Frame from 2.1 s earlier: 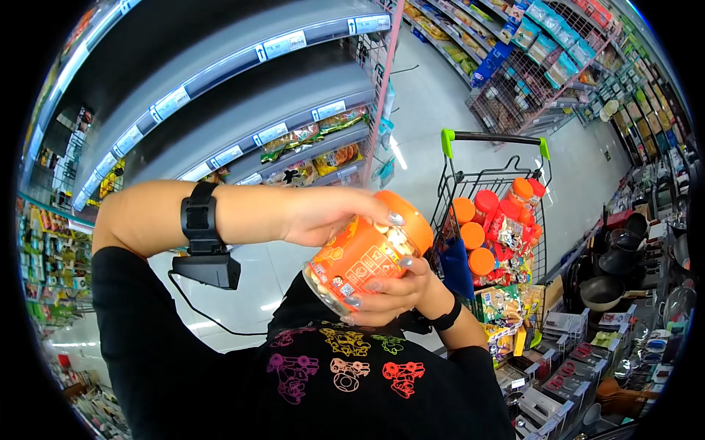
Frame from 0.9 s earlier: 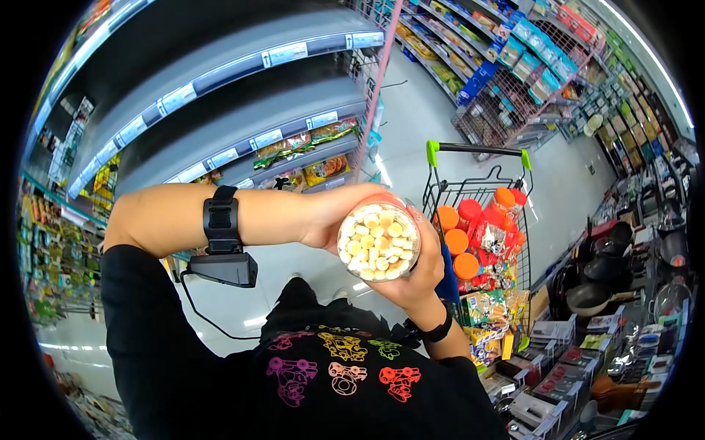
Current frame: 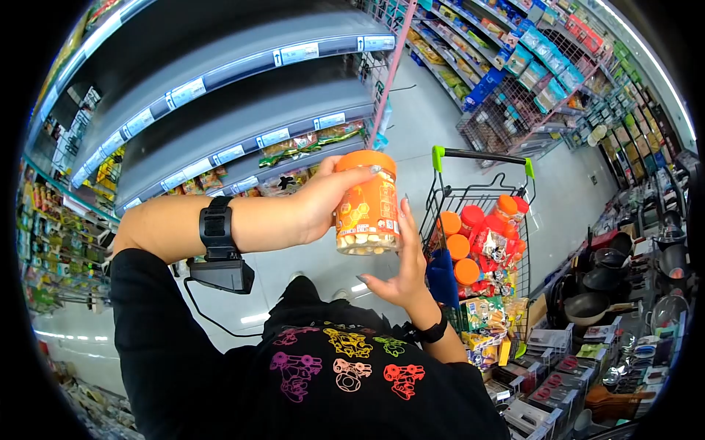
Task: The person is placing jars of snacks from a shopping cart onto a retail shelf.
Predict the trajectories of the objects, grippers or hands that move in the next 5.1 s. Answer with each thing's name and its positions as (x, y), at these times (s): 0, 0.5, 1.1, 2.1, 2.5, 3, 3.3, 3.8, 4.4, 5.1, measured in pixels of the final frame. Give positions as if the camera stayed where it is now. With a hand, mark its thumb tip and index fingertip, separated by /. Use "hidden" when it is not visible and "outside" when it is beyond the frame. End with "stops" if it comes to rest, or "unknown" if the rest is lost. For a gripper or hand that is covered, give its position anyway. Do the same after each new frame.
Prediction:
orange-lidded snack jar: (367, 203) (370, 212) (372, 212) (328, 263) (324, 166) (315, 97) hidden hidden hidden (329, 69)
left hand: (373, 167)/(360, 163) (366, 168)/(382, 177) (358, 164)/(386, 177) (329, 253)/(334, 251) (323, 177)/(312, 154) (307, 96)/(306, 85) (308, 87)/(314, 83) (303, 98)/(309, 92) (381, 165)/(393, 162) (436, 246)/(442, 250)
right hand: (357, 272)/(402, 212) (367, 251)/(399, 206) (360, 254)/(400, 211) (334, 269)/(334, 250) (328, 182)/(332, 150) (318, 102)/(327, 77) (326, 102)/(329, 92) (327, 84)/(330, 78) (521, 171)/(519, 148) (547, 424)/(573, 416)

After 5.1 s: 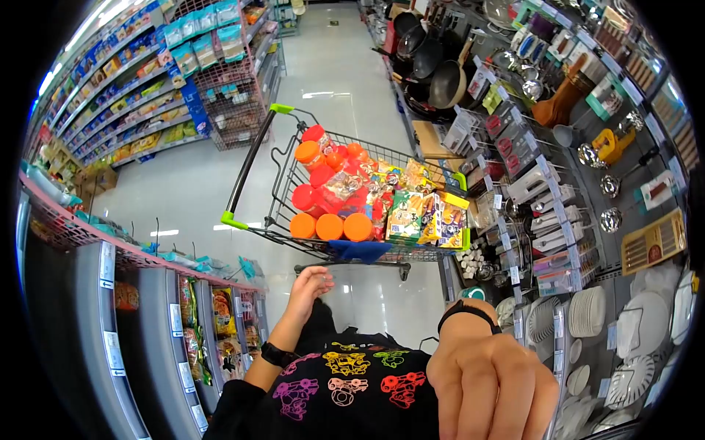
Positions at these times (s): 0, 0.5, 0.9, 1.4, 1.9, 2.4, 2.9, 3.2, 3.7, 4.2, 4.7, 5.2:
orange-lidded snack jar: (357, 228) (357, 228) (356, 227) (357, 228) (357, 229) (387, 208) (384, 291) (372, 311) (313, 340) (306, 339) (328, 323) (305, 330)
left hand: (318, 277)/(324, 270) (329, 221)/(329, 216) (344, 225)/(347, 212) (336, 232)/(347, 222) (340, 236)/(351, 223) (374, 231)/(386, 203) (379, 295)/(381, 284) (365, 326)/(366, 295) (306, 367)/(302, 321) (300, 372)/(286, 308) (305, 377)/(299, 299) (268, 376)/(279, 295)
right hand: outside (357, 214)/(364, 186) (349, 240)/(361, 206) unknown

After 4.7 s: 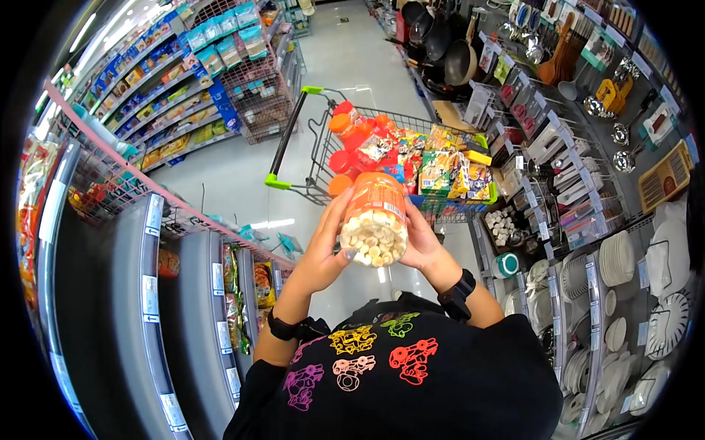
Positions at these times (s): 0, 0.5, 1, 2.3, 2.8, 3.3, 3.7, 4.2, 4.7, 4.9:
orange-lidded snack jar: (374, 218) (352, 234) (353, 242) (355, 266) (350, 279) (340, 278) (326, 270) (309, 260) (280, 290) (276, 298)
left hand: (356, 253)/(349, 192) (320, 252)/(329, 199) (320, 256)/(339, 207) (369, 312)/(341, 230) (353, 319)/(337, 245) (345, 319)/(329, 245) (330, 315)/(307, 237) (297, 289)/(281, 242) (277, 313)/(264, 280) (279, 324)/(264, 288)
right hand: (405, 196)/(369, 195) (383, 211)/(343, 221) (381, 221)/(343, 231) (391, 270)/(363, 219) (382, 286)/(350, 237) (371, 290)/(339, 240) (361, 282)/(344, 229) (329, 281)/(322, 222) (296, 298)/(285, 255) (285, 297)/(277, 263)

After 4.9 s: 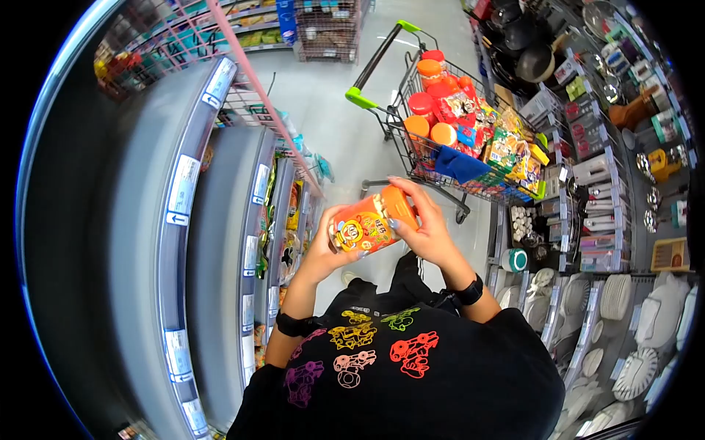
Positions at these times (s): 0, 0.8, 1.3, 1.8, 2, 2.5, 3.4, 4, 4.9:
orange-lidded snack jar: (372, 222) (423, 202) (407, 138) (356, 130) (322, 142) (305, 148) (320, 147) (336, 138) (320, 98)
left hand: (364, 254)/(348, 207) (401, 239)/(404, 184) (389, 170)/(393, 139) (363, 158)/(344, 140) (337, 170)/(309, 153) (317, 165)/(300, 156) (404, 188)/(383, 21) (474, 136)/(452, 23) (323, 114)/(294, 85)
right hand: (392, 223)/(395, 181) (439, 215)/(456, 175) (427, 143)/(432, 99) (371, 118)/(364, 101) (331, 129)/(320, 116) (303, 132)/(289, 130) (323, 142)/(304, 135) (337, 126)/(319, 123) (331, 83)/(306, 98)

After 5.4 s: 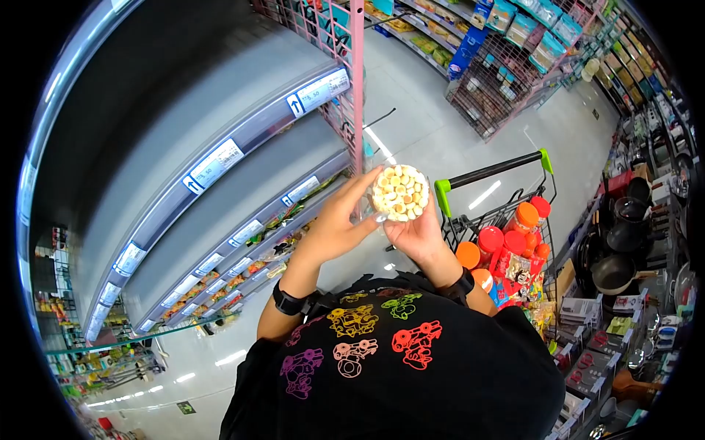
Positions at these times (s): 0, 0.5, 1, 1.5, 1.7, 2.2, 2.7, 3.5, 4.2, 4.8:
orange-lidded snack jar: (399, 192) (399, 195) (399, 196) (403, 192) (402, 193) (389, 201) (353, 185) (295, 144) (297, 134) (302, 136)
left hand: (378, 218)/(380, 168) (378, 221)/(378, 171) (376, 217)/(378, 172) (385, 213)/(379, 185) (395, 221)/(386, 177) (384, 219)/(377, 176) (364, 220)/(346, 171) (306, 169)/(274, 146) (317, 169)/(281, 145) (324, 167)/(297, 144)
right hand: (424, 181)/(394, 173) (424, 183)/(396, 176) (427, 184)/(398, 178) (431, 183)/(423, 173) (434, 179)/(411, 175) (418, 185)/(392, 183) (359, 208)/(370, 164) (308, 160)/(310, 122) (304, 146)/(312, 120) (304, 153)/(305, 141)

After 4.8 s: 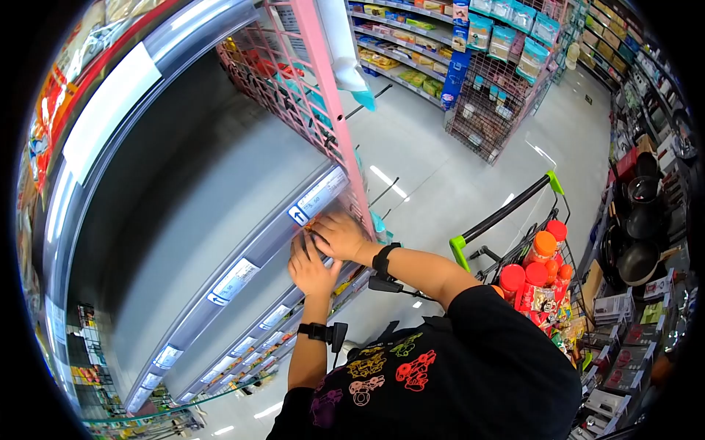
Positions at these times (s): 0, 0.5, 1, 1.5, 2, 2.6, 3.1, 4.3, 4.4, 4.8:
orange-lidded snack jar: (312, 227) (310, 227) (314, 207) stops
orange-lidded snack jar: (507, 320) (507, 320) (507, 320) (507, 320) (507, 320) (508, 323) (505, 325) (454, 276) stops
left hand: (338, 250)/(308, 233) (338, 254)/(309, 235) (335, 267)/(321, 246) (445, 293)/(456, 282) (513, 320)/(529, 306) (499, 330)/(517, 311) (504, 333)/(518, 310) (444, 311)/(435, 248) (443, 314)/(435, 250) (463, 305)/(445, 250)
right hand: (317, 239)/(315, 227) (316, 239)/(310, 223) (368, 278)/(361, 265) (499, 295)/(508, 286) (503, 326)/(518, 309) (498, 331)/(523, 319) (497, 330)/(517, 321) (474, 292)/(462, 241) (470, 286)/(454, 247) (468, 267)/(457, 267)

